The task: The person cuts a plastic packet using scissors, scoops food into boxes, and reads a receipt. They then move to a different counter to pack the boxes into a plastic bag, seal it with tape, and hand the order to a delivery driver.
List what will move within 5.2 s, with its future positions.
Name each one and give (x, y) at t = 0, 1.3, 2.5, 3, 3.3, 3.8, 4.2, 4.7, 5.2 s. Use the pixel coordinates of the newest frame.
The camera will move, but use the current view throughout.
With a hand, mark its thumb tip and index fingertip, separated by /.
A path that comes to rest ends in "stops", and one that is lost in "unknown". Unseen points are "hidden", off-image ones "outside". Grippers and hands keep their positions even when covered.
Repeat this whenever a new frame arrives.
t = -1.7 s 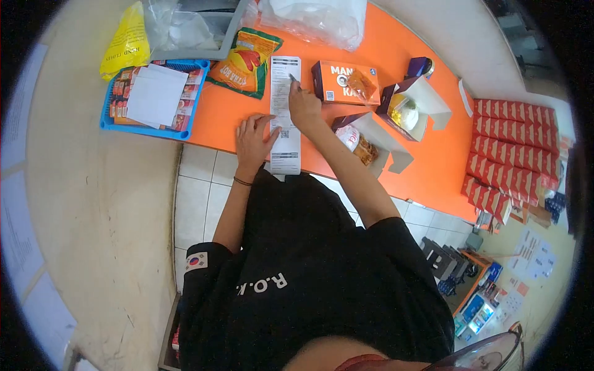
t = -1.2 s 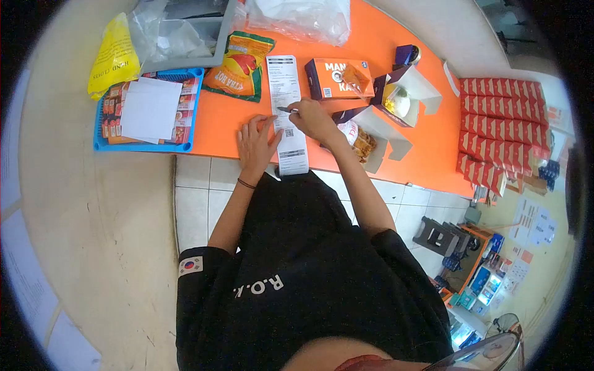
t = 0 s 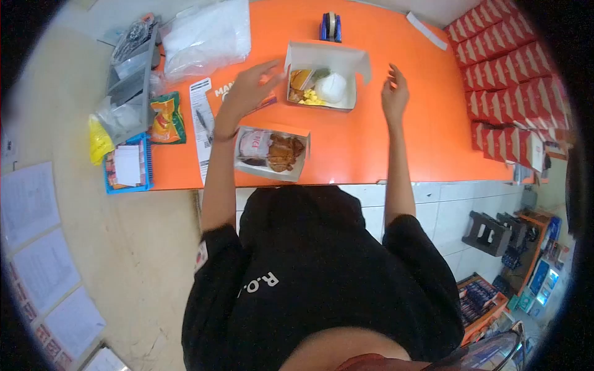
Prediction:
black pen: (202, 122) (202, 122) (202, 122) (202, 122) (202, 122) (202, 122) (202, 122) (192, 118) (188, 132)
orange Mang Katsu food box: (272, 153) (281, 156) (397, 119) (419, 105) stops
orange Mang Katsu food box: (324, 79) (324, 79) (324, 79) (327, 87) (334, 113) (326, 124) (326, 122) (322, 117) (322, 117)
left hand: (279, 77)/(273, 60) (261, 182)/(250, 157) (267, 87)/(257, 72) (292, 77)/(293, 58) (288, 110)/(295, 96) (297, 131)/(294, 106) (298, 140)/(297, 122) (209, 163)/(203, 152) (201, 163)/(194, 150)
right hand: (385, 74)/(388, 64) (294, 170)/(301, 140) (390, 136)/(391, 119) (367, 75)/(365, 66) (374, 125)/(370, 106) (342, 147)/(355, 124) (342, 142)/(344, 134) (206, 137)/(200, 117) (202, 138)/(207, 135)

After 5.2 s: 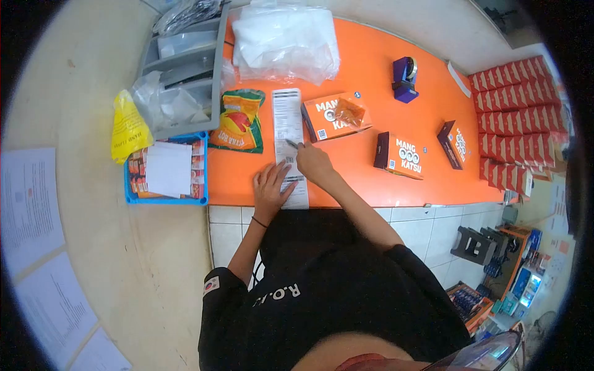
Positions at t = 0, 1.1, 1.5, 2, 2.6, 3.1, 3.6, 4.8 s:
clear plastic carrier bag: hidden hidden hidden hidden (288, 59) (287, 46) (288, 55) (345, 119)
left hand: (296, 181)/(289, 165) (268, 56)/(267, 53) (251, 34)/(252, 42) (253, 36)/(258, 28) (292, 73)/(297, 61) (288, 56)/(278, 47) (284, 56)/(276, 52) (330, 101)/(330, 97)
right hand: (300, 153)/(303, 150) (294, 43)/(299, 44) (295, 23)/(298, 34) (305, 20)/(297, 15) (282, 57)/(282, 57) (269, 42)/(276, 41) (279, 58)/(278, 50) (434, 96)/(425, 100)

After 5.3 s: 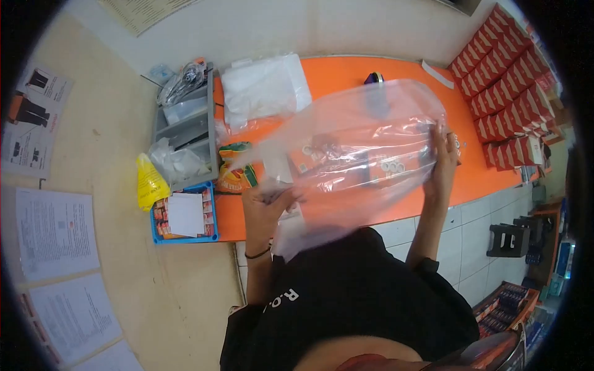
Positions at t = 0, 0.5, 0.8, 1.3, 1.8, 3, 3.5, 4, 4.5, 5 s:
orange Mang Katsu food box: (388, 167) (388, 167) (388, 167) (388, 167) (388, 167) (388, 167) (388, 167) (388, 167) (388, 167) (377, 187)
clear plastic carrier bag: (348, 162) (324, 194) (226, 201) (331, 176) (344, 152) (349, 140) (352, 144) (352, 139) (307, 156) (357, 173)
left hand: (292, 183)/(293, 183) (364, 209)/(355, 201) (192, 186)/(191, 189) (294, 180)/(284, 181) (279, 162)/(274, 151) (313, 165)/(309, 151) (327, 159)/(322, 153) (290, 144)/(278, 133) (241, 156)/(242, 147) (371, 187)/(366, 182)
right hand: (440, 124)/(436, 122) (356, 206)/(366, 201) (476, 177)/(474, 180) (378, 166)/(384, 168) (400, 146)/(402, 138) (380, 146)/(379, 137) (376, 149)/(376, 143) (404, 137)/(406, 138) (404, 164)/(399, 135) (387, 177)/(390, 166)

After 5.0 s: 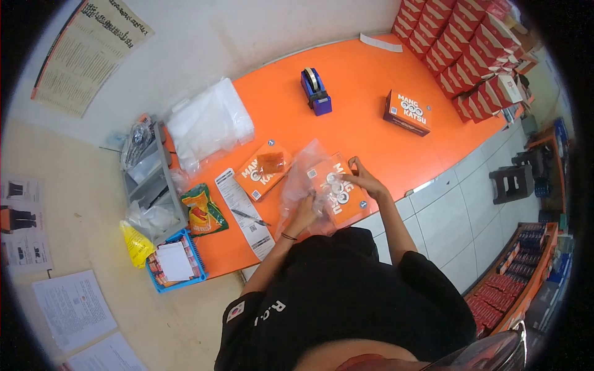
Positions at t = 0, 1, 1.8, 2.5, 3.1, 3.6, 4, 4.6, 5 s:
orange Mang Katsu food box: (408, 112) (408, 112) (408, 112) (408, 112) (408, 112) (406, 112) (382, 178) (371, 198) (338, 145)
orange Mang Katsu food box: (336, 190) (285, 172) (318, 115) (349, 167) (332, 148) (334, 148) (334, 148) (334, 148) hidden
clear plastic carrier bag: (306, 185) (239, 148) (314, 143) (347, 177) (333, 171) (331, 158) (329, 165) (328, 162) (339, 157)
left hand: (323, 196)/(320, 191) (243, 174)/(249, 145) (310, 259)/(321, 241) (316, 124)/(314, 118) (312, 170)/(328, 168) (346, 199)/(354, 198) (373, 192)/(371, 187) (332, 214)/(330, 195) (355, 194)/(357, 189)
right hand: (343, 177)/(345, 163) (282, 134)/(261, 126) (334, 104)/(314, 93) (374, 142)/(348, 139) (344, 142)/(342, 136) (403, 102)/(419, 94) (383, 165)/(398, 168) (384, 175)/(377, 166) (343, 135)/(345, 123)

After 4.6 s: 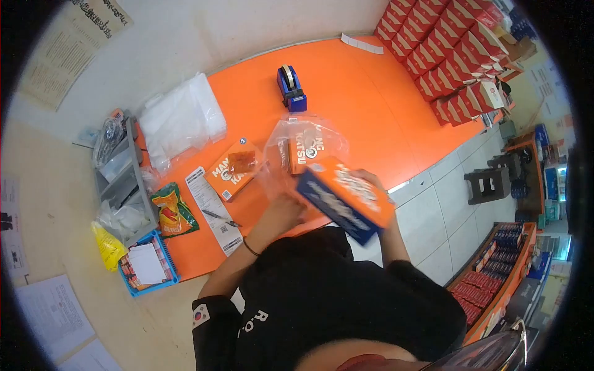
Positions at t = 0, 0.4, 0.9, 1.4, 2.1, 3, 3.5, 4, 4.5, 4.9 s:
orange Mang Katsu food box: (345, 199) (312, 144) (316, 152) (294, 166) (294, 166) (294, 166) (294, 166) (294, 166) hidden hidden
orange Mang Katsu food box with sauce packet: (236, 170) (236, 170) (236, 170) (236, 170) (233, 170) (273, 71) (278, 152) (319, 135) (315, 171) (318, 158)
clear plastic carrier bag: (302, 162) (313, 157) (326, 148) (282, 151) (282, 151) (282, 151) (241, 157) (286, 174) (317, 172) (339, 159)
left hand: (304, 215)/(303, 196) (329, 196)/(331, 191) (286, 95)/(290, 84) (226, 174)/(222, 154) (228, 170)/(213, 172) (221, 136)/(216, 135) (217, 144)/(211, 135) (267, 141)/(245, 101) (303, 132)/(309, 93) (317, 169)/(322, 143)
right hand: (360, 177)/(352, 168) (318, 134)/(321, 122) (392, 154)/(380, 131) (306, 168)/(304, 148) (228, 150)/(239, 142) (321, 75)/(292, 69) (319, 133)/(303, 129) (359, 135)/(364, 110) (337, 166)/(341, 134) (338, 159)/(345, 135)

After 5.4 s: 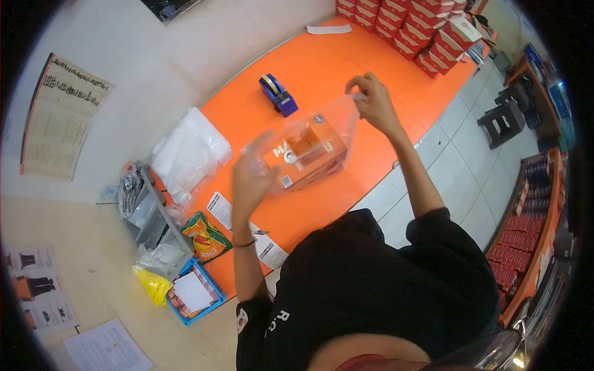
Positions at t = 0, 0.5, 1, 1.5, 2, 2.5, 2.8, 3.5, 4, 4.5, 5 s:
orange Mang Katsu food box with sauce packet: (304, 151) (285, 169) (280, 170) (266, 177) stops
clear plastic carrier bag: (306, 150) (283, 163) (281, 167) (199, 214) stops
crumpled bunch of thin clear plastic: (161, 257) (161, 257) (161, 257) (156, 249) (157, 233) (158, 249) (162, 237) (165, 246) (167, 254) (192, 186) (217, 196)
left hand: (274, 160)/(268, 132) (227, 189)/(217, 168) (238, 178)/(244, 170) (156, 244)/(152, 247) (147, 234)/(160, 213) (163, 238)/(164, 234) (167, 245)/(165, 231) (159, 246)/(159, 239) (169, 245)/(162, 235) (174, 257)/(172, 258) (216, 196)/(212, 189)
right hand: (354, 95)/(349, 88) (363, 110)/(350, 99) (317, 169)/(311, 165) (337, 107)/(330, 99) (170, 219)/(164, 203) (168, 262)/(158, 253) (175, 227)/(180, 225) (169, 221)/(173, 220) (183, 248)/(173, 241) (211, 154)/(213, 139) (239, 197)/(237, 182)

